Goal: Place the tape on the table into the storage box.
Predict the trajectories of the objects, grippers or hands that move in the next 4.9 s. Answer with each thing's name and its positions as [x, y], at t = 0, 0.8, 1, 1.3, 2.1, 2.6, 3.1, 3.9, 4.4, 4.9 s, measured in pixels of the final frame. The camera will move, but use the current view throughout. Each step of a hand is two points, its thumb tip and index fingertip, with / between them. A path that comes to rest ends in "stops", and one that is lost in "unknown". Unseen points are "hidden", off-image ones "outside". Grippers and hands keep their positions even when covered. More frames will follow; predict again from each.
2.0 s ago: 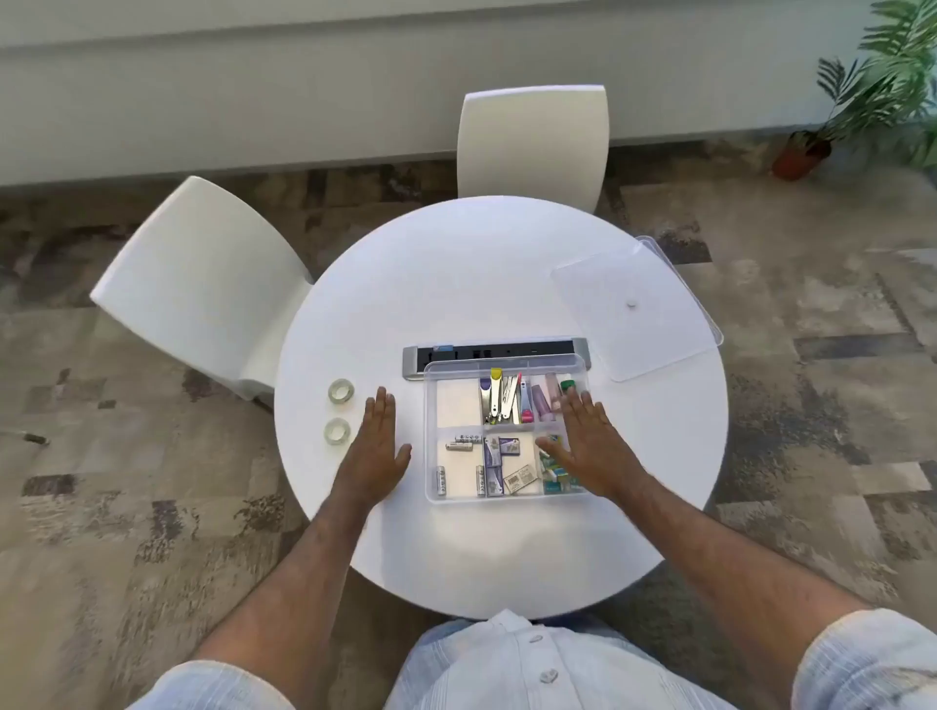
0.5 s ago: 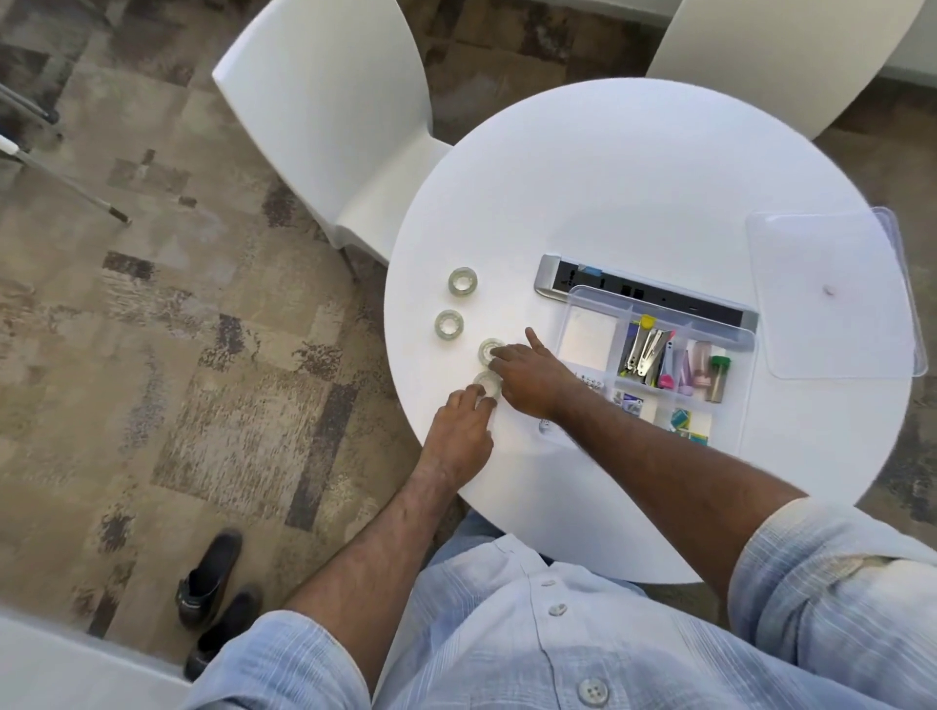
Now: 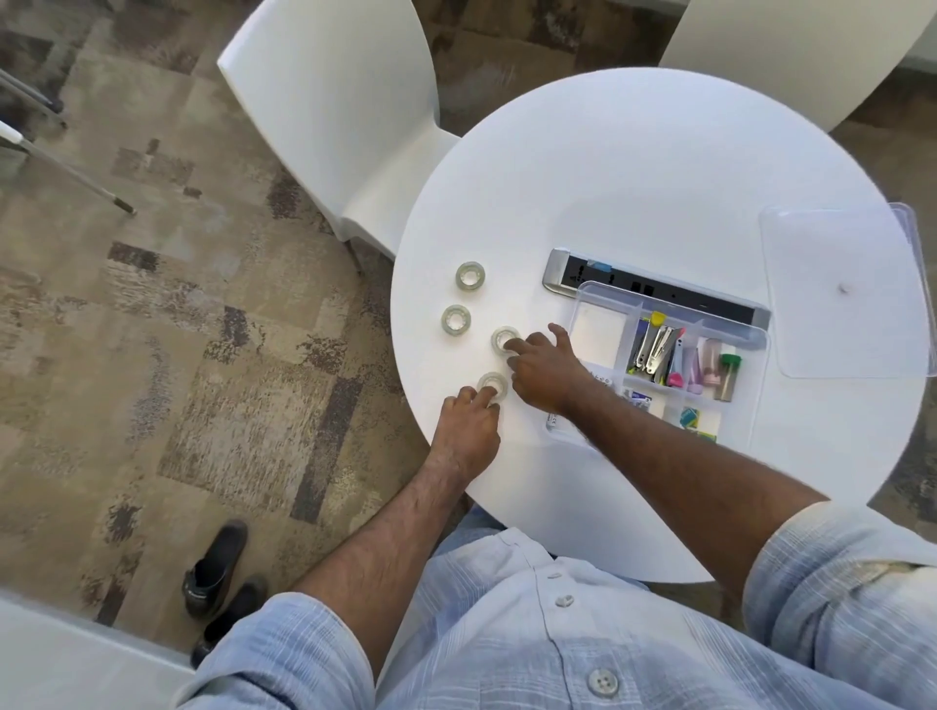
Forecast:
clear tape roll: [493, 386] [586, 343] [597, 346] [590, 348] hidden hidden hidden hidden hidden hidden
clear tape roll: [505, 341] [601, 334] [601, 332] [600, 331] [600, 331] [600, 331] [600, 331] [600, 331] [600, 331] hidden
clear tape roll: [455, 319] [455, 319] [455, 319] [455, 319] [455, 319] [455, 330] [460, 330] [591, 326] [592, 341] [592, 341]
clear tape roll: [470, 277] [470, 277] [470, 277] [470, 277] [470, 277] [469, 276] [488, 296] [623, 323] [624, 324] hidden
left hand: [483, 427]/[485, 418] [583, 394]/[581, 379] [591, 387]/[589, 377] [556, 389]/[567, 373] [463, 360]/[462, 333] [451, 373]/[451, 362] [463, 367]/[459, 359] [573, 378]/[575, 360] [531, 371]/[524, 344] [526, 362]/[504, 324]
right hand: [519, 375]/[518, 373] [619, 357]/[609, 342] [634, 367]/[621, 344] [626, 367]/[618, 339] [499, 316]/[488, 290] [489, 318]/[485, 309] [502, 336]/[498, 324] [626, 352]/[615, 343] [632, 352]/[624, 344] [607, 334]/[604, 324]

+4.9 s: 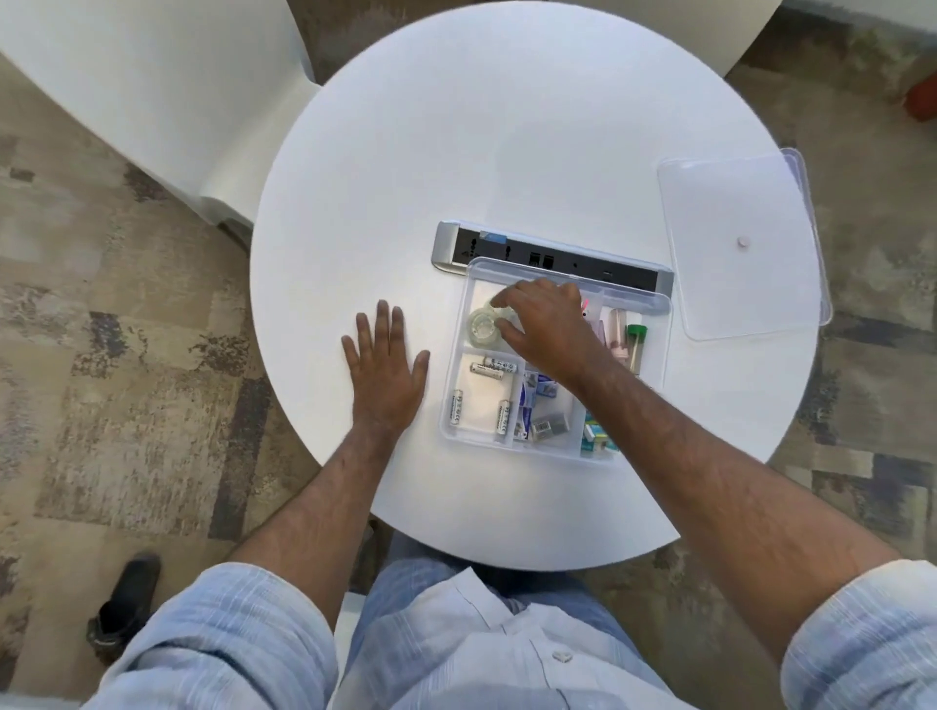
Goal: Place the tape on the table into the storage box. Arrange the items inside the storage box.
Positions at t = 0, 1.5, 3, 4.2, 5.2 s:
right hand: [500, 318]/[498, 306] [507, 311]/[502, 298] [487, 330]/[489, 315] [482, 317]/[476, 295] [521, 312]/[526, 303]

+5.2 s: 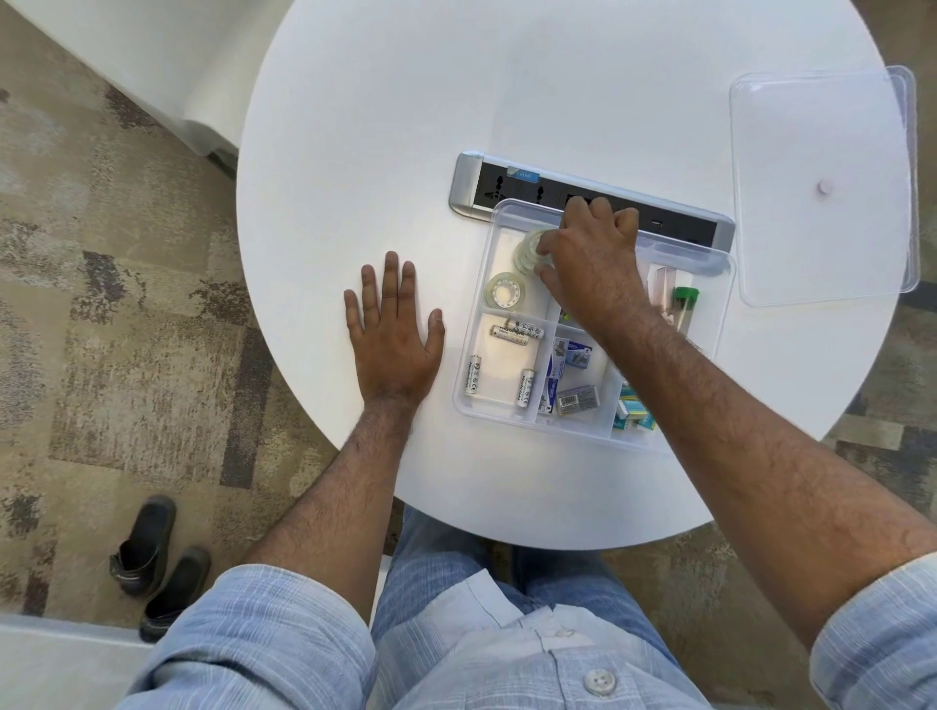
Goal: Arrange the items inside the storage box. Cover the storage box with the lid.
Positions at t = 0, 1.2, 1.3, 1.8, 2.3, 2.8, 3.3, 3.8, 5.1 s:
clear tape roll: [537, 249] [515, 252] stops
left hand: [428, 312]/[398, 265] [427, 313]/[397, 264] [427, 313]/[397, 265] [427, 313]/[397, 264] [426, 313]/[397, 265] [427, 313]/[397, 265] [428, 314]/[397, 266] [428, 312]/[398, 264] [729, 290]/[713, 227]
right hand: [553, 269]/[560, 258] [543, 270]/[537, 245] [539, 269]/[536, 248] [536, 285]/[531, 261] [529, 281]/[523, 259] [528, 279]/[518, 254] [543, 277]/[522, 253] [571, 307]/[558, 287] [765, 342]/[788, 309]

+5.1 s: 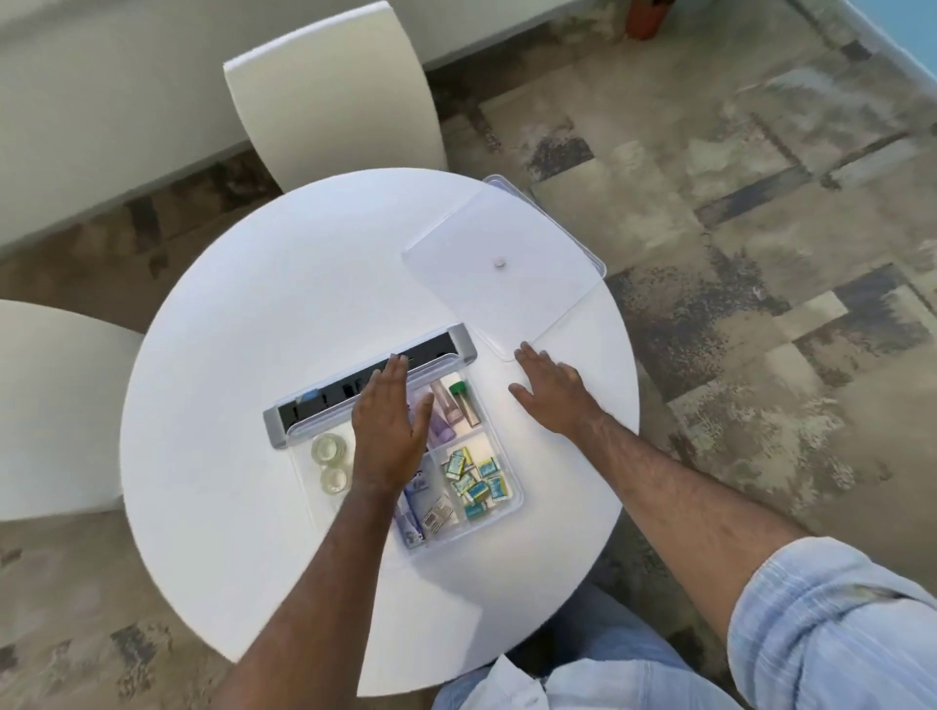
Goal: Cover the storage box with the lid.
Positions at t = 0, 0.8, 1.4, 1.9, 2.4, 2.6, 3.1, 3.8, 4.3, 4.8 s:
clear plastic box lid: [501, 265] [508, 272] [581, 313] [589, 315] [610, 314] [617, 294] [541, 297] [469, 434] [431, 490] [400, 471]
left hand: [424, 395]/[401, 361] [474, 335]/[456, 306] [534, 354]/[515, 314] [546, 377]/[529, 335] [555, 369]/[542, 342] [550, 335]/[536, 332] [393, 282]/[434, 305] [344, 471]/[355, 454] [324, 557]/[319, 540] [302, 531]/[291, 512]
right hand: [514, 386]/[520, 352] [539, 376]/[543, 356] [628, 387]/[638, 396] [669, 369]/[667, 371] [679, 355]/[673, 357] [677, 345]/[677, 357] [672, 358]/[670, 362] [602, 424]/[576, 408] [523, 477]/[509, 449] [470, 469]/[468, 425]

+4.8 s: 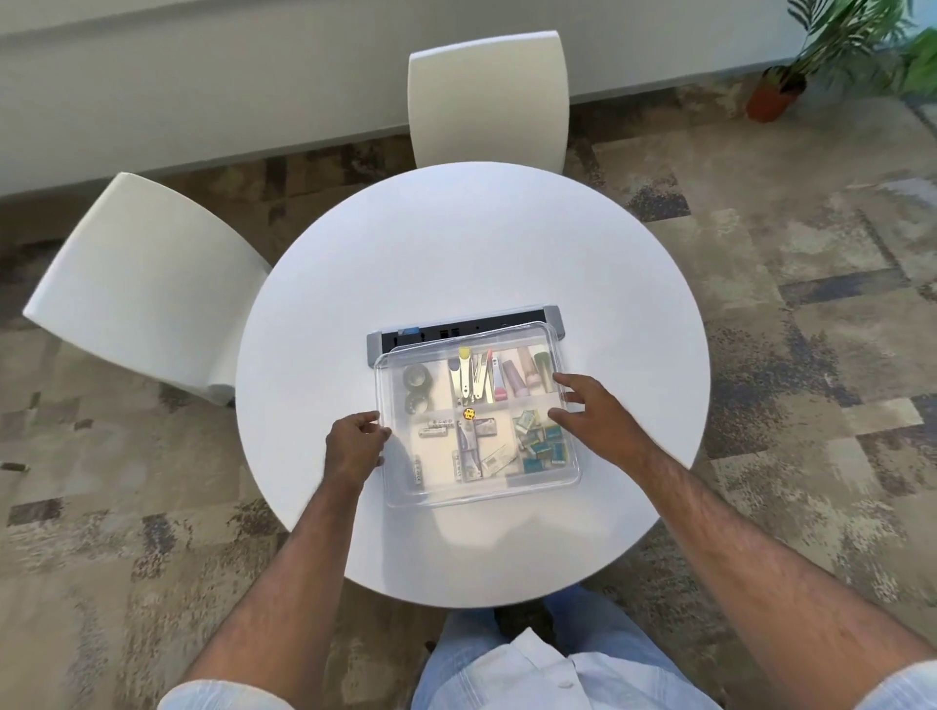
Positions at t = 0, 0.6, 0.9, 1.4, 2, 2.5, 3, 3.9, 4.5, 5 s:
clear plastic box lid: [471, 416] [480, 399] stops
left hand: [383, 434]/[375, 418] [395, 419]/[388, 409] [395, 424]/[388, 412] [394, 422]/[387, 408] [387, 359]/[392, 362] [386, 350]/[390, 355] [386, 352]/[391, 357] [394, 436]/[396, 433] [404, 487]/[399, 470] [444, 479]/[392, 437]
right hand: [553, 412]/[556, 378] [560, 387]/[563, 358] [560, 392]/[563, 363] [564, 405]/[568, 375] [559, 350]/[564, 352] [553, 325]/[551, 330] [553, 325]/[551, 332] [575, 414]/[573, 415] [578, 457]/[579, 450] [543, 469]/[570, 405]

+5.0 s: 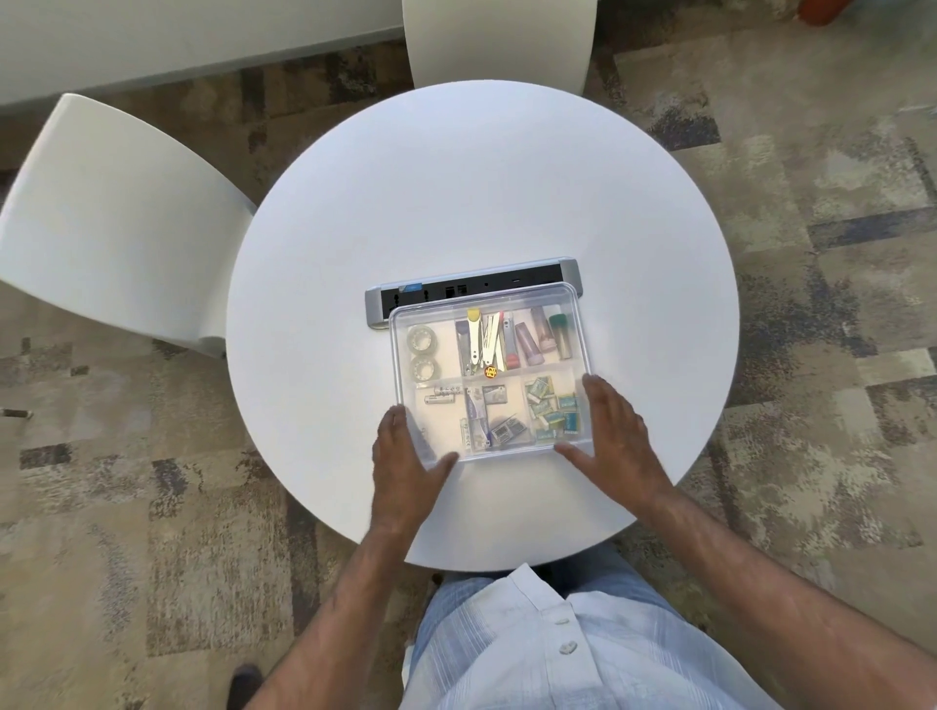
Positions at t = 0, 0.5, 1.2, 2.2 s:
left hand: [453, 454]/[396, 409] [497, 451]/[404, 405] [498, 390]/[458, 314] [433, 403]/[412, 366]
right hand: [557, 446]/[589, 379] [514, 453]/[564, 370] [490, 357]/[505, 302] [554, 383]/[568, 341]

